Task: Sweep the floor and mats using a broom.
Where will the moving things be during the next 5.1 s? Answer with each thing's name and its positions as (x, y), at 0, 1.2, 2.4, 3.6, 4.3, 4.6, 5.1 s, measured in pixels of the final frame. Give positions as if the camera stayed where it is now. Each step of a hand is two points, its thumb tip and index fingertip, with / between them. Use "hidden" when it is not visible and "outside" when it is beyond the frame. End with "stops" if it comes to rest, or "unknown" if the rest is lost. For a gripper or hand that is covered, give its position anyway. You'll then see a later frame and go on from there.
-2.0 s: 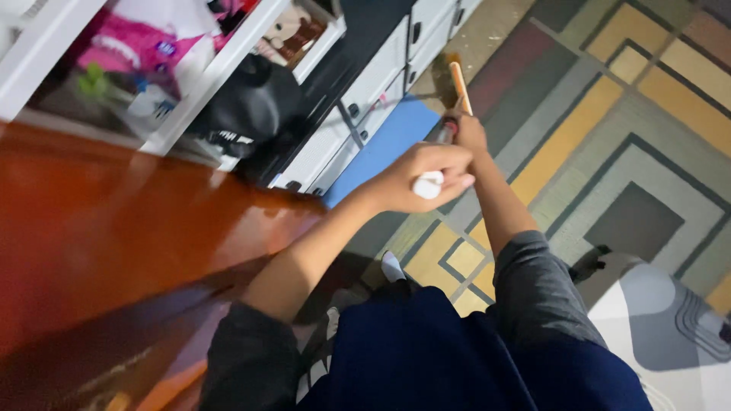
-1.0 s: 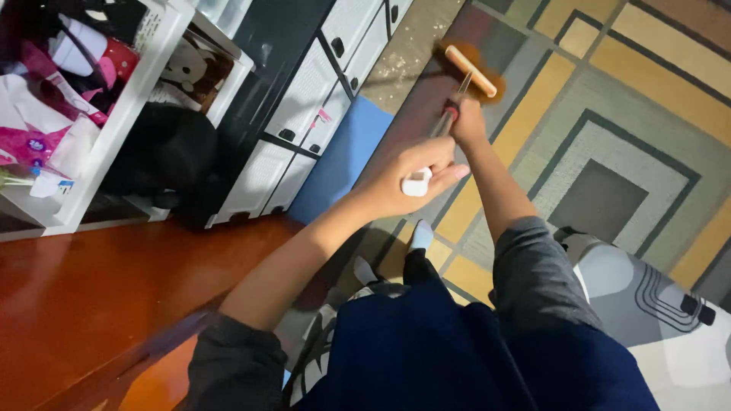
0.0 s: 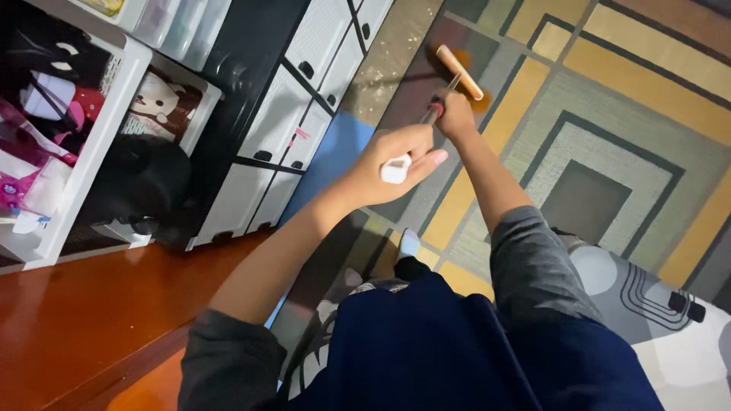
broom with orange bristles: (434, 112) (449, 144) (541, 316) outside outside outside outside
left hand: (438, 159)/(409, 161) (468, 197)/(433, 200) outside/(707, 406) outside outside outside outside
right hand: (427, 111)/(425, 99) (435, 136)/(443, 132) (486, 268)/(501, 262) (636, 242)/(642, 230) outside outside (709, 85)/(725, 84)

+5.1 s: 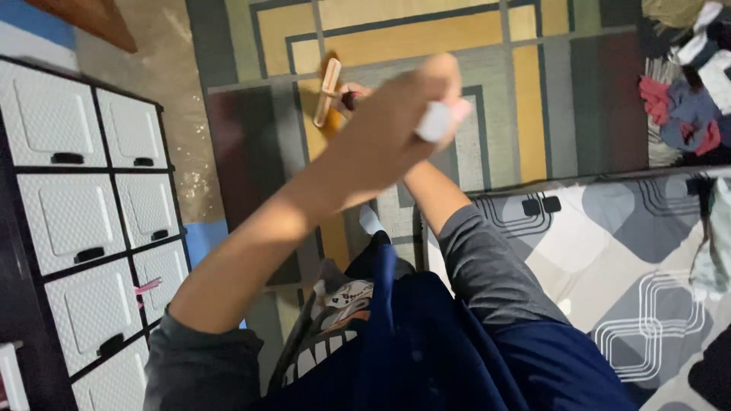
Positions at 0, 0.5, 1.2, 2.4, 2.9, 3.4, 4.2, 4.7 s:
broom with orange bristles: (348, 100) (427, 83) (370, 29) outside outside outside outside outside
left hand: (455, 112)/(431, 108) outside/(367, 10) (497, 66)/(466, 55) outside outside outside outside outside
right hand: (337, 103)/(351, 92) (429, 114)/(437, 100) (354, 60)/(351, 36) outside outside outside outside outside

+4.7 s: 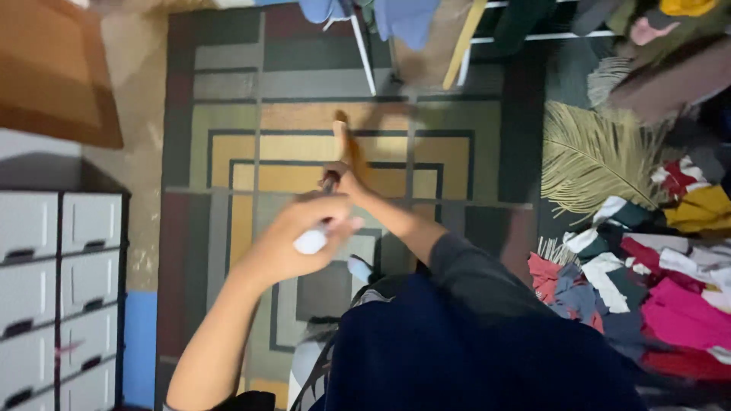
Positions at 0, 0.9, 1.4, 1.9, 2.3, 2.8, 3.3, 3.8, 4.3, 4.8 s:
broom with orange bristles: (329, 183) (402, 209) (419, 268) (443, 175) (552, 183) (485, 154) (488, 162) (567, 115) (425, 104) (307, 95)
left hand: (354, 219)/(319, 224) (421, 235)/(413, 250) (640, 335)/(559, 370) (590, 195)/(582, 186) outside/(722, 154) (682, 177)/(669, 182) (671, 177)/(660, 169) outside (420, 47)/(426, 87) (371, 52)/(355, 66)
right hand: (330, 175)/(330, 176) (384, 208)/(388, 195) (416, 239)/(408, 226) (416, 192)/(414, 180) (467, 180)/(459, 179) (443, 176)/(444, 167) (445, 184)/(446, 176) (501, 149)/(502, 137) (420, 128)/(418, 125) (308, 133)/(311, 123)

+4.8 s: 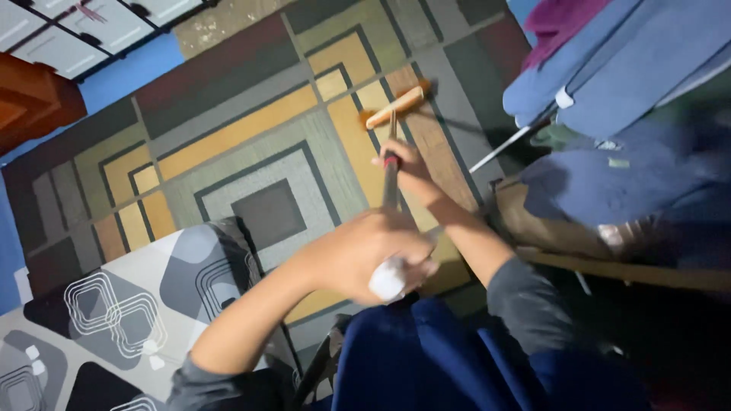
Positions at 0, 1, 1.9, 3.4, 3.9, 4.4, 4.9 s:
broom with orange bristles: (391, 171) outside outside outside outside (223, 91) (268, 34)
left hand: (423, 276)/(400, 268) outside outside outside outside (190, 10)/(156, 27) (206, 41)/(185, 49)
right hand: (374, 163)/(385, 160) (439, 47)/(446, 46) outside outside (364, 40)/(361, 40) (243, 127)/(232, 129) (306, 54)/(303, 52)

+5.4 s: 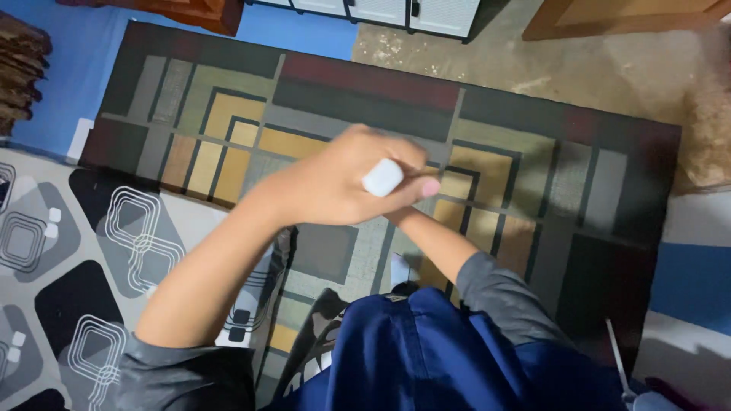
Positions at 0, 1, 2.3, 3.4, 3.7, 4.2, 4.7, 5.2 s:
broom with orange bristles: (384, 179) (293, 5) outside outside outside outside outside outside
left hand: (435, 186)/(391, 193) outside outside outside outside outside outside outside
right hand: (372, 173)/(368, 171) (336, 62)/(351, 57) outside outside outside outside outside outside

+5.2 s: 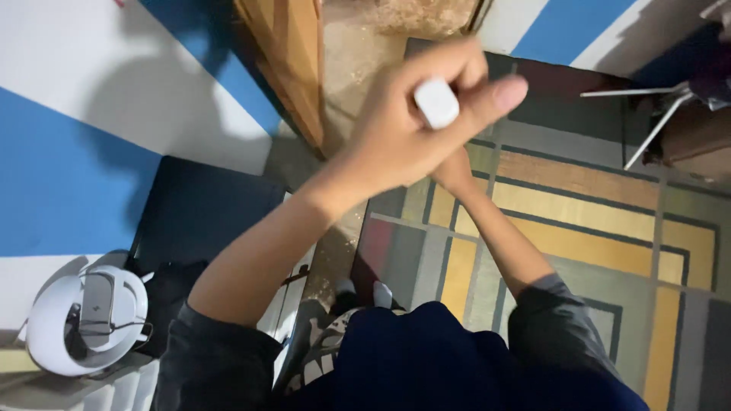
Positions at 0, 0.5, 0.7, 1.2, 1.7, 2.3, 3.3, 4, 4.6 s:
broom with orange bristles: (436, 108) (444, 148) (452, 71) (405, 17) (422, 9) outside outside outside outside
left hand: (501, 101)/(455, 116) (505, 60)/(471, 73) (487, 22)/(453, 27) outside outside outside outside outside outside
right hand: (454, 165)/(465, 167) (424, 168)/(433, 166) (411, 99)/(413, 91) (393, 62)/(398, 61) (402, 42)/(409, 52) (488, 63)/(501, 64) outside outside outside

